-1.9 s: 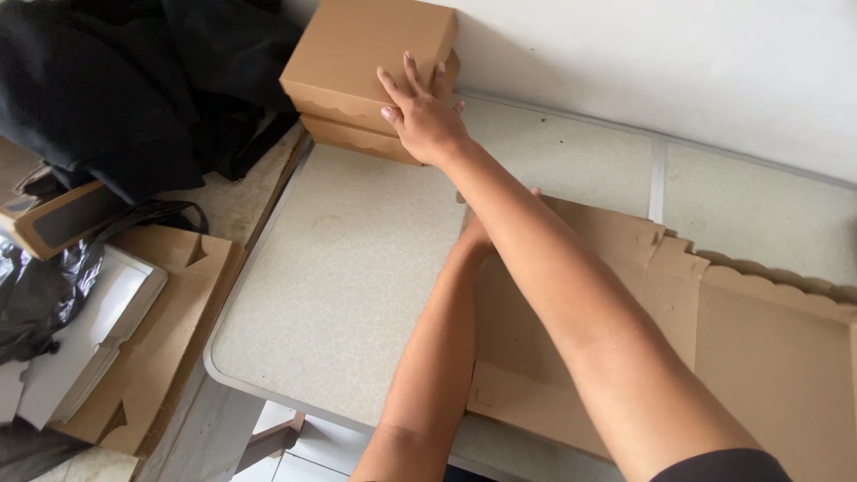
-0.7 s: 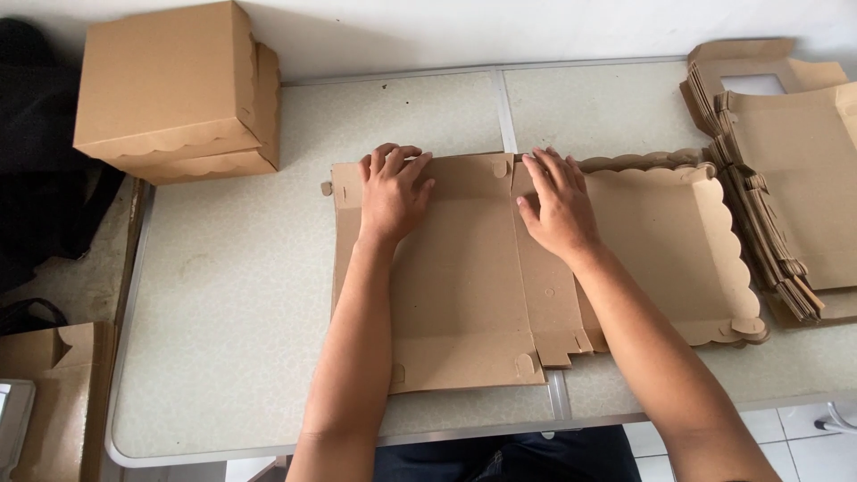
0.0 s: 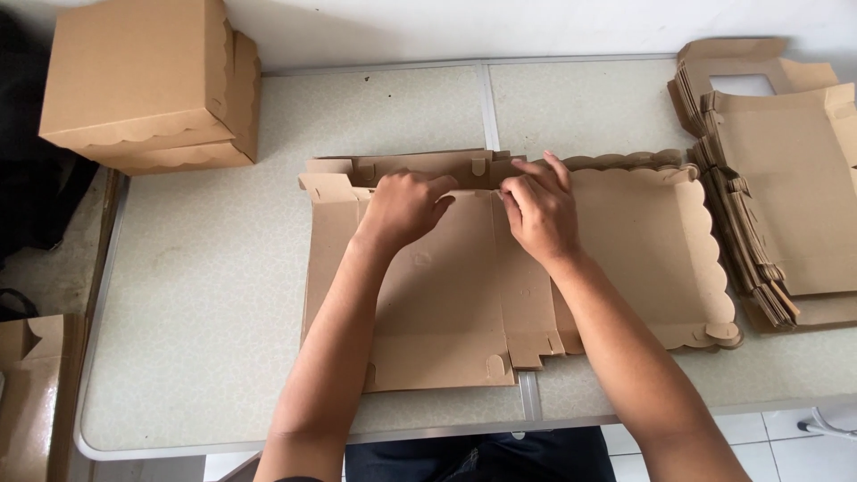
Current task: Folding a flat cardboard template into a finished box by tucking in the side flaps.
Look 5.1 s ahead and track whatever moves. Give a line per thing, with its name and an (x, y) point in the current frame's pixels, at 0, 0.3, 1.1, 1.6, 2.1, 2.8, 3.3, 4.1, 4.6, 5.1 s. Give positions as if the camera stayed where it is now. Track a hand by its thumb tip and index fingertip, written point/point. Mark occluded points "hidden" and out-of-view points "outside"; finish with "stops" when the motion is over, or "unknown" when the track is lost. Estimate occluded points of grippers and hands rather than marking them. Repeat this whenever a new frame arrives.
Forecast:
brown cardboard box template with scalloped lid: (520, 270) (520, 268) (376, 182) (380, 115) (466, 146) (448, 125) (403, 129) (412, 130) (407, 139) (411, 139)
left hand: (446, 200)/(447, 190) (469, 210)/(467, 195) (217, 120)/(229, 105) (147, 134)/(161, 114) (312, 180)/(315, 203) (297, 138)/(294, 165) (326, 161)/(327, 146) (336, 147)/(330, 134) (334, 224)/(332, 150) (332, 216)/(326, 175)
right hand: (502, 191)/(507, 192) (500, 195)/(500, 199) (544, 197)/(535, 208) (495, 183)/(520, 169) (617, 99)/(638, 64) (608, 124)/(657, 13) (551, 129)/(545, 92) (535, 254)/(517, 195) (517, 289)/(509, 201) (541, 206)/(538, 204)

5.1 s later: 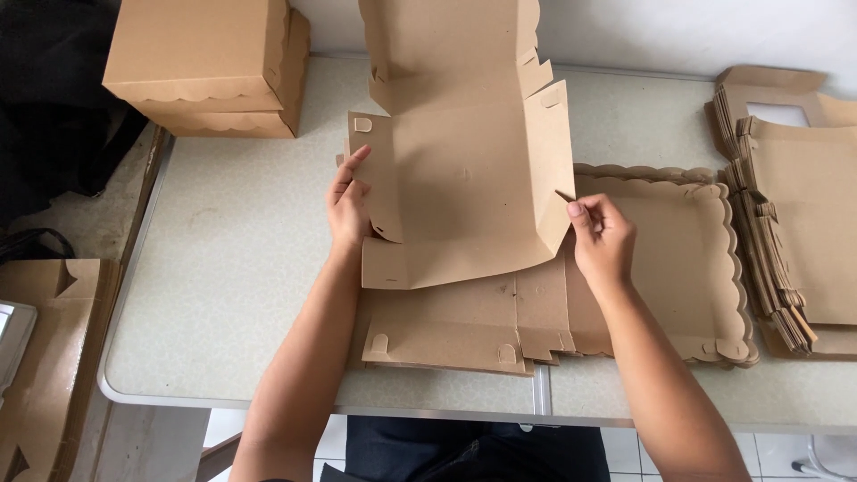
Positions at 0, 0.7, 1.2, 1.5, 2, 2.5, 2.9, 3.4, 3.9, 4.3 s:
brown cardboard box template with scalloped lid: (455, 127) (474, 118) (483, 110) (487, 108) (495, 106) (488, 107) (490, 105) stops
left hand: (366, 195)/(365, 155) (405, 201)/(388, 143) (465, 251)/(461, 199) (454, 230)/(443, 210) (434, 201)/(431, 166) (425, 200)/(405, 166) (432, 200)/(416, 169) (437, 210)/(409, 153) (439, 209)/(396, 158) (433, 208)/(398, 168)
right hand: (574, 206)/(570, 204) (430, 281)/(439, 274) (449, 231)/(466, 233) (459, 219)/(463, 225) (605, 180)/(619, 168) (554, 184)/(577, 177) (444, 226)/(440, 207) (459, 216)/(457, 198) (451, 220)/(444, 204) (447, 224)/(433, 209)

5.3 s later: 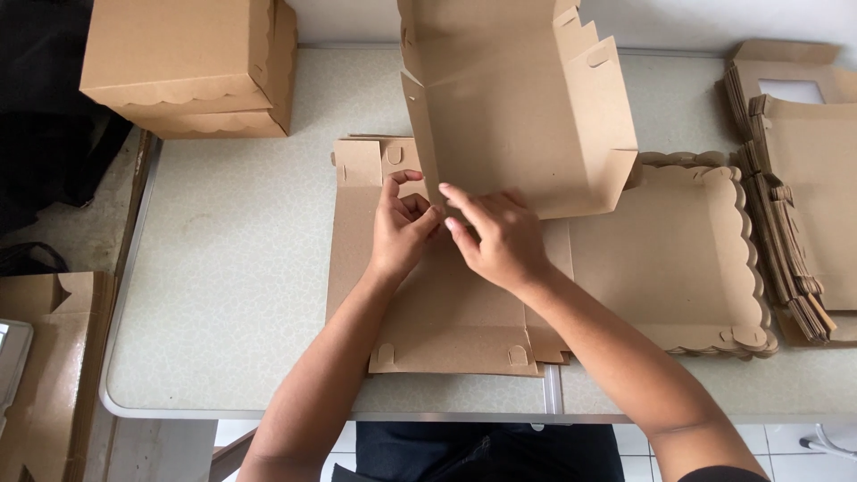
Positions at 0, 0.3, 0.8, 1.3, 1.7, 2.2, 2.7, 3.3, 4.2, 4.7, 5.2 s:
brown cardboard box template with scalloped lid: (498, 91) (487, 92) (476, 95) (476, 90) (473, 90) stops
left hand: (439, 208)/(422, 178) (395, 204)/(375, 169) (378, 198)/(364, 170) (452, 205)/(440, 167) (537, 231)/(521, 225) (526, 221)/(521, 229) (517, 221)/(514, 238) (517, 219)/(515, 235) (513, 215)/(514, 237) (519, 220)/(519, 229) (521, 222)/(516, 213)
right hand: (458, 214)/(445, 185) (545, 155)/(578, 143) (528, 206)/(553, 209) (523, 202)/(543, 216) (527, 198)/(535, 213) (549, 213)/(554, 187) (542, 214)/(555, 194) (535, 212)/(550, 197) (533, 213)/(546, 204) (532, 216)/(544, 207) (531, 219)/(550, 195)

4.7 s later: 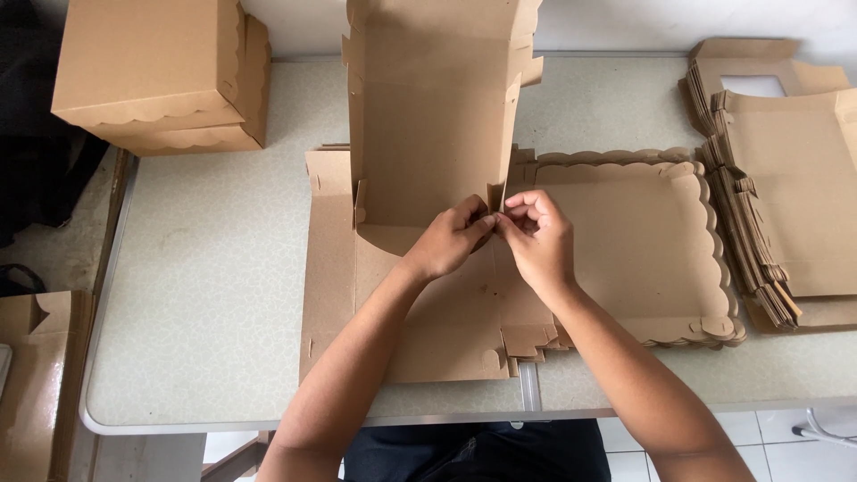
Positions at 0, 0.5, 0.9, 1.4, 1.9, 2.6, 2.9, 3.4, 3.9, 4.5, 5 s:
brown cardboard box template with scalloped lid: (434, 91) (434, 92) (436, 99) (431, 156) (438, 167) (475, 203) (480, 202) (485, 189) stops
left hand: (487, 222)/(488, 230) (489, 223)/(485, 215) (493, 236)/(499, 236) (425, 205)/(424, 197) (359, 173)/(350, 157) (396, 187)/(395, 151) (400, 195)/(401, 154) (395, 190)/(378, 155) (398, 187)/(377, 159) stops
right hand: (500, 217)/(510, 207) (499, 220)/(514, 195) (514, 230)/(520, 187) (519, 273)/(513, 213) (542, 259)/(540, 235) (411, 144)/(435, 170) (411, 146)/(423, 151) (410, 190)/(424, 199) (414, 198)/(419, 197) (408, 204)/(410, 187) (411, 201)/(411, 179)

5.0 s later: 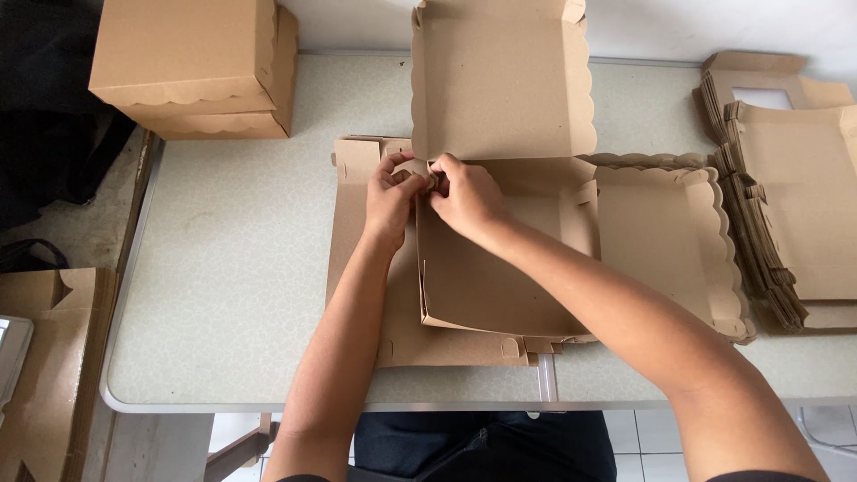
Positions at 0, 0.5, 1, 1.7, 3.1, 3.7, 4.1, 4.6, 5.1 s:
brown cardboard box template with scalloped lid: (509, 182) (500, 198) (514, 199) (525, 199) (519, 200) (522, 199) (523, 188) stops
left hand: (425, 183)/(413, 153) (423, 189)/(421, 159) (435, 191)/(433, 157) (450, 197)/(446, 156) (441, 186)/(433, 155) (437, 185)/(425, 158) (438, 181)/(419, 153) (438, 183)/(411, 148) (440, 181)/(413, 149)
right hand: (437, 194)/(438, 173) (576, 186)/(607, 185) (586, 188)/(594, 185) (574, 172)/(590, 157) (586, 161)/(593, 149) (455, 140)/(466, 156) (447, 180)/(458, 191) (447, 191)/(455, 199) (446, 191)/(455, 192)

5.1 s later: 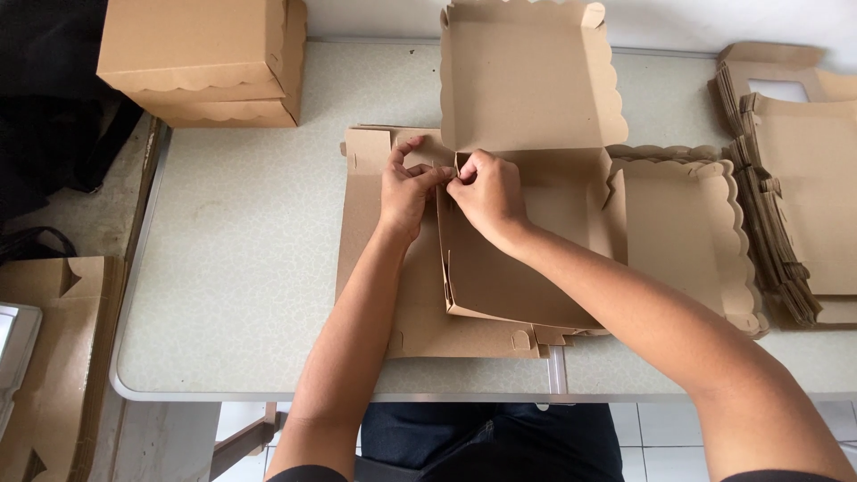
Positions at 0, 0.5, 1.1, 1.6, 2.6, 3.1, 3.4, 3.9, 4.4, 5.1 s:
brown cardboard box template with scalloped lid: (533, 181) (532, 176) (530, 177) (530, 175) (524, 178) (524, 178) (521, 178) (523, 176) (519, 174) (488, 169)
left hand: (450, 172)/(422, 139) (451, 173)/(423, 141) (449, 173)/(430, 145) (435, 172)/(430, 157) (435, 174)/(430, 143) (435, 180)/(423, 132) (432, 178)/(405, 122) (437, 176)/(404, 123) (438, 183)/(409, 125) (413, 180)/(398, 125)
right hand: (455, 182)/(465, 184) (455, 189)/(459, 171) (455, 190)/(455, 177) (457, 190)/(457, 171) (451, 197)/(448, 180) (451, 199)/(448, 186) (448, 201)/(447, 188) (451, 199)/(453, 189) (444, 190)/(440, 194) (549, 143)/(562, 153)

